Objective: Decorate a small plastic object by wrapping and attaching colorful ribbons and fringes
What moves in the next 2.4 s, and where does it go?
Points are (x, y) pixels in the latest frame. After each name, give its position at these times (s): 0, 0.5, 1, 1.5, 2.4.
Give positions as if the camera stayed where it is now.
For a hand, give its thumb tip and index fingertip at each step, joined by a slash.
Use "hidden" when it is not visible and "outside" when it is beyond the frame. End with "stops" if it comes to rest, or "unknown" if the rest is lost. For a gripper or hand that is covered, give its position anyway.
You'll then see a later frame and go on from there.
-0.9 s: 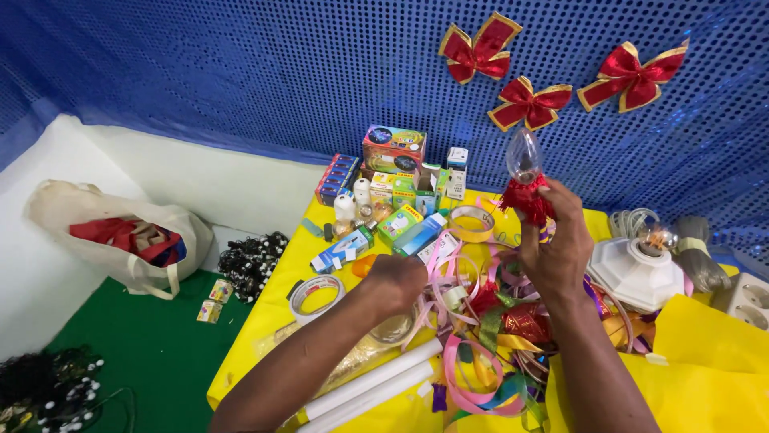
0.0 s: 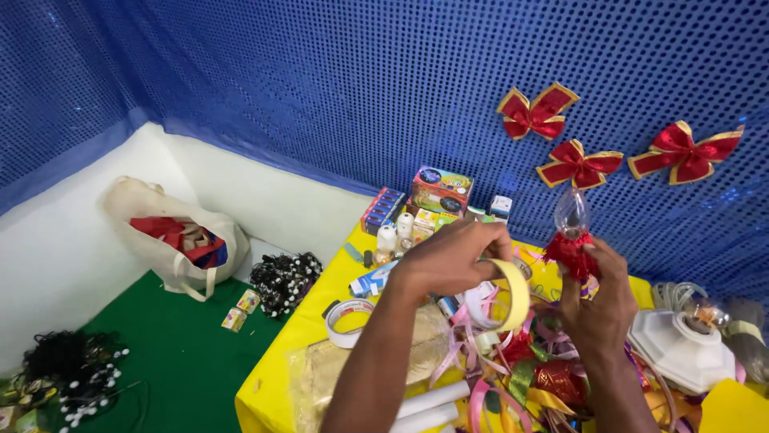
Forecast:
yellow masking tape roll: (499, 295) (517, 275) (512, 250) (521, 257) (550, 291)
left hand: (498, 268)/(503, 264) (517, 254)/(523, 245) (497, 233)/(501, 223) (527, 257)/(531, 240) (570, 273)/(572, 267)
right hand: (570, 269)/(591, 249) (571, 271)/(599, 253) (570, 267)/(598, 254) (565, 269)/(591, 253) (562, 270)/(573, 252)

